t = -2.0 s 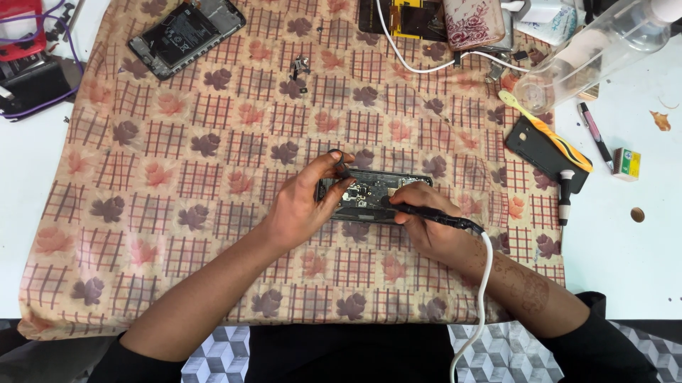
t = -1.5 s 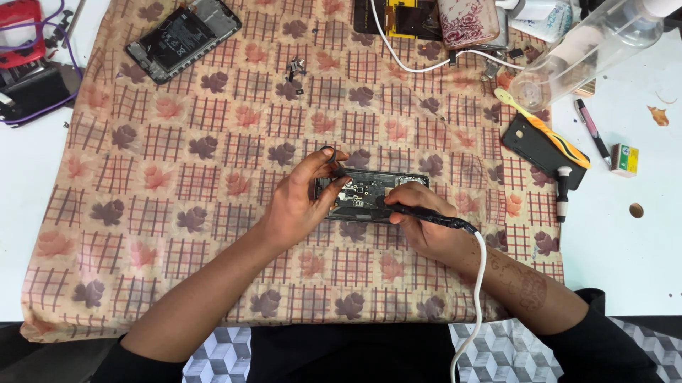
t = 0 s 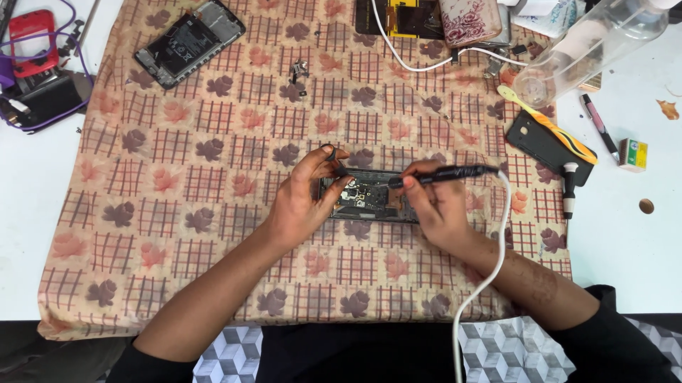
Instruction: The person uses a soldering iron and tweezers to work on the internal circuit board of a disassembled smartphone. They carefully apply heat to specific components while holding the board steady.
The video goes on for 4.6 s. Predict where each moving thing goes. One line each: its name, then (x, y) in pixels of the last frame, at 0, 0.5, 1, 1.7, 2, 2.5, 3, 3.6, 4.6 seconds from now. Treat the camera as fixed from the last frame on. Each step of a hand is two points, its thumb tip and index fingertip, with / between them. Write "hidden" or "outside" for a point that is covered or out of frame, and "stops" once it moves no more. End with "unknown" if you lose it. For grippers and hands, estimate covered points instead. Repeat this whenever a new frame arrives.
black soldering iron with white cord: (439, 174) (443, 174) (448, 175) (436, 188) stops
right hand: (407, 180)/(403, 181) (414, 178)/(414, 177) (415, 179)/(415, 179) (401, 194)/(400, 184) stops

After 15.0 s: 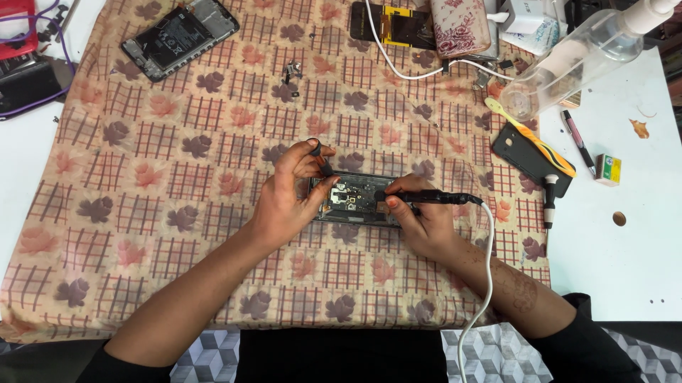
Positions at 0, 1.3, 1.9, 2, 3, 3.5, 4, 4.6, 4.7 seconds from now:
black soldering iron with white cord: (426, 197) (420, 202) (422, 203) (422, 204) (421, 210) (423, 207) (419, 216) (414, 225) (406, 236)
right hand: (389, 202)/(392, 190) (383, 207)/(385, 194) (384, 207)/(388, 194) (385, 207)/(388, 194) (383, 214)/(386, 198) (384, 211)/(387, 197) (379, 220)/(381, 203) (376, 219)/(378, 211) (369, 223)/(373, 216)

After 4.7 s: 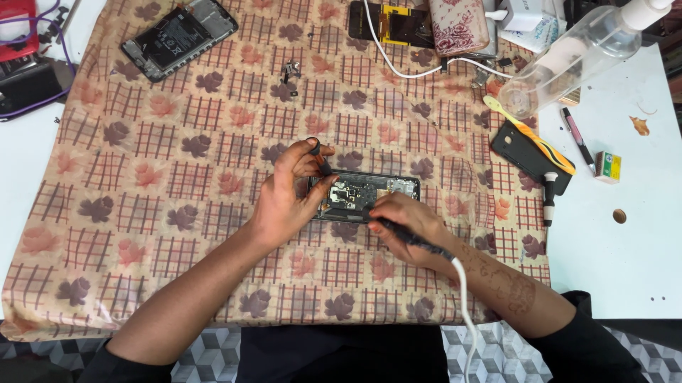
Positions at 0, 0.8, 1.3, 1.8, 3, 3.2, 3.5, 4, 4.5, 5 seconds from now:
black soldering iron with white cord: (406, 234) (373, 273) (362, 281) (362, 281) (365, 280) (366, 278) (370, 276) (414, 212) (418, 164) (414, 164)
right hand: (369, 221)/(373, 214) (349, 253)/(358, 238) (344, 259)/(351, 244) (346, 259)/(353, 246) (351, 254)/(351, 243) (348, 256)/(352, 242) (348, 257)/(354, 242) (381, 213)/(378, 203) (393, 173)/(387, 171) (391, 173)/(386, 169)

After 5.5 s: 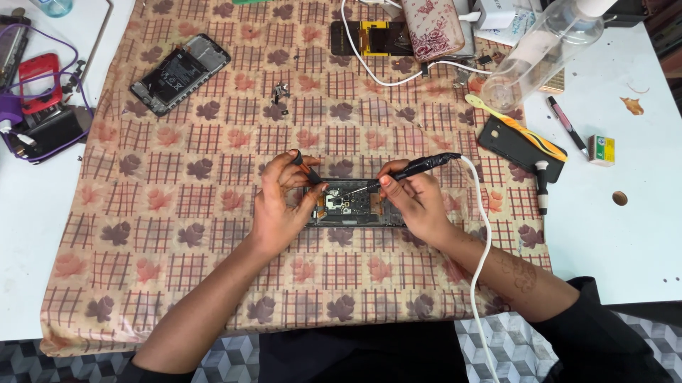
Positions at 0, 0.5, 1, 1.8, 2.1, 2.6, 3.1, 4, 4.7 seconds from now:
black soldering iron with white cord: (407, 171) (405, 183) (404, 211) (404, 168) (403, 169) (402, 170) (403, 169) (406, 189) (404, 199)
right hand: (383, 181)/(378, 181) (376, 192)/(377, 186) (370, 218)/(368, 209) (387, 176)/(380, 174) (384, 178)/(377, 175) (384, 178)/(375, 177) (384, 178)/(376, 176) (374, 200)/(373, 193) (373, 209)/(373, 197)

